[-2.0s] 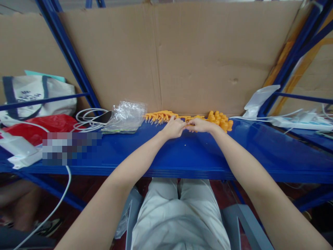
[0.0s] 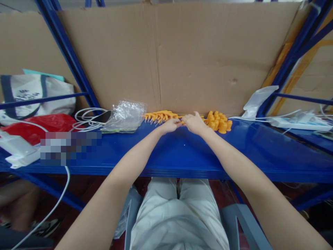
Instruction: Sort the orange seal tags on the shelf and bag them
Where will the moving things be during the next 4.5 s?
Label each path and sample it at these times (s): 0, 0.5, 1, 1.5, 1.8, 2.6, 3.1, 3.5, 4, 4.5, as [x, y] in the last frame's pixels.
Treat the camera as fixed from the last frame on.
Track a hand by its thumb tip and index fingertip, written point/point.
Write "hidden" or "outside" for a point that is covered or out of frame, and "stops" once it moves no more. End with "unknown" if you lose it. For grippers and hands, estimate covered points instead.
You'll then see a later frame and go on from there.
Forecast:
orange seal tag with metal pin: [181, 123] [182, 125] [181, 125] [177, 128] [174, 128] [176, 121] stops
orange plastic seal cap: [187, 125] [186, 125] [186, 122] [186, 121] [196, 113] [205, 121] hidden hidden hidden hidden
left hand: [183, 124]/[182, 127] [181, 126]/[181, 127] [184, 125]/[184, 128] [184, 122]/[185, 126] [182, 123]/[182, 127] [177, 123]/[179, 123] [176, 121]/[177, 116] [173, 122]/[171, 117] [174, 123]/[173, 118] [173, 120]/[172, 116]
right hand: [185, 122]/[182, 123] [185, 128]/[183, 126] [189, 122]/[184, 120] [189, 119]/[182, 118] [197, 113]/[192, 112] [205, 125]/[203, 126] [201, 125]/[200, 124] [197, 123]/[197, 121] [193, 125]/[189, 122] [199, 125]/[198, 122]

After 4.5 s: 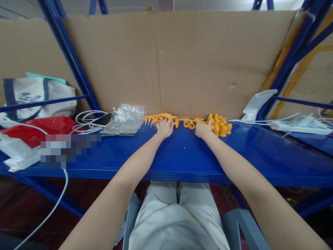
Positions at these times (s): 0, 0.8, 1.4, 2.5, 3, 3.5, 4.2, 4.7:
orange plastic seal cap: [192, 126] [186, 126] [186, 126] [186, 128] [191, 119] [185, 121] stops
orange seal tag with metal pin: hidden hidden hidden hidden [185, 115] [180, 120] [180, 124] [180, 123]
left hand: [173, 123]/[172, 119] [170, 127]/[170, 127] [170, 127]/[170, 127] [175, 131]/[177, 133] [174, 129]/[176, 125] [176, 123]/[180, 120] [176, 126]/[177, 127] [177, 126]/[178, 127]
right hand: [199, 128]/[198, 125] [187, 130]/[188, 128] [185, 129]/[183, 123] [188, 127]/[186, 126] [195, 117]/[191, 117] [188, 118]/[182, 120] [185, 124]/[184, 121] [184, 121]/[185, 121]

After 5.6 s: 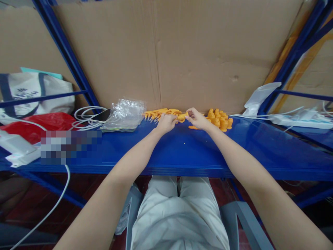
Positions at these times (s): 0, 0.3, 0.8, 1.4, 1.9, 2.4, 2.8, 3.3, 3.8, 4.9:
orange plastic seal cap: [185, 115] [185, 114] [189, 114] [203, 106] [204, 113] [208, 114] hidden hidden hidden hidden
left hand: [176, 120]/[177, 122] [177, 120]/[178, 121] [176, 120]/[177, 123] [177, 120]/[176, 124] [177, 121]/[175, 125] [173, 117]/[177, 115] [178, 121]/[175, 112] [173, 121]/[171, 114] [171, 122]/[172, 120] [173, 127]/[173, 130]
right hand: [185, 117]/[184, 114] [188, 118]/[185, 112] [191, 116]/[186, 114] [202, 108]/[199, 100] [200, 116]/[201, 113] [201, 119]/[203, 117] [203, 122]/[204, 119] [187, 125]/[185, 122] [181, 123]/[181, 120] [186, 120]/[186, 120]

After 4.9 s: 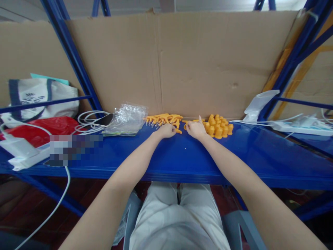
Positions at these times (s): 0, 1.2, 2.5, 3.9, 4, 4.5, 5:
orange seal tag with metal pin: [177, 131] [177, 128] [177, 123] [181, 122] stops
left hand: [174, 132]/[173, 135] [167, 129]/[168, 130] [165, 127]/[166, 128] [177, 125]/[179, 123] stops
right hand: [187, 125]/[187, 126] [189, 124]/[190, 121] [188, 125]/[189, 123] [183, 125]/[180, 121] [183, 122]/[182, 119] stops

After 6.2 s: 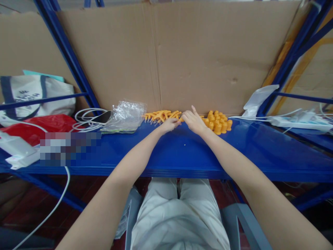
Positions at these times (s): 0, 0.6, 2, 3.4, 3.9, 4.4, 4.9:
orange seal tag with metal pin: [178, 122] [171, 124] [175, 121] [176, 120] [176, 120] hidden hidden
orange plastic seal cap: [183, 119] [181, 119] [186, 122] [189, 124] [192, 119] stops
left hand: [182, 121]/[181, 126] [177, 120]/[179, 126] [172, 125]/[178, 124] [168, 122]/[166, 117] [176, 123]/[177, 117] [183, 130]/[184, 125] [189, 132]/[189, 130]
right hand: [184, 118]/[180, 121] [184, 117]/[179, 119] [187, 122]/[184, 120] [190, 123]/[186, 123] [202, 118]/[198, 116] [197, 121]/[194, 119] [206, 114]/[204, 113]

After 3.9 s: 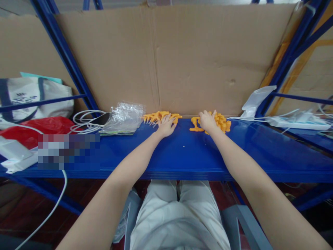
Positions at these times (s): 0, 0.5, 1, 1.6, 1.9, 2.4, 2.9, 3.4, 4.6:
orange plastic seal cap: [195, 122] [195, 122] [195, 122] [184, 122] [181, 122] [185, 126] [187, 118] [188, 119] [193, 125]
orange seal tag with metal pin: [196, 130] [196, 130] [191, 130] [189, 132] [186, 130] [181, 127] [181, 118] [182, 121] [173, 123]
left hand: [175, 124]/[176, 118] [181, 131]/[183, 126] [188, 133]/[188, 131] [189, 135]/[191, 130] [182, 129]/[179, 131] [176, 129]/[179, 127] [177, 120]/[181, 119] [180, 122]/[181, 123] [175, 122]/[175, 124]
right hand: [201, 119]/[197, 117] [196, 122]/[193, 120] [204, 115]/[202, 114] [201, 124]/[195, 121] [202, 125]/[198, 123] [184, 121]/[182, 119] [186, 112]/[186, 118] [184, 120]/[184, 118] [193, 125]/[190, 122]

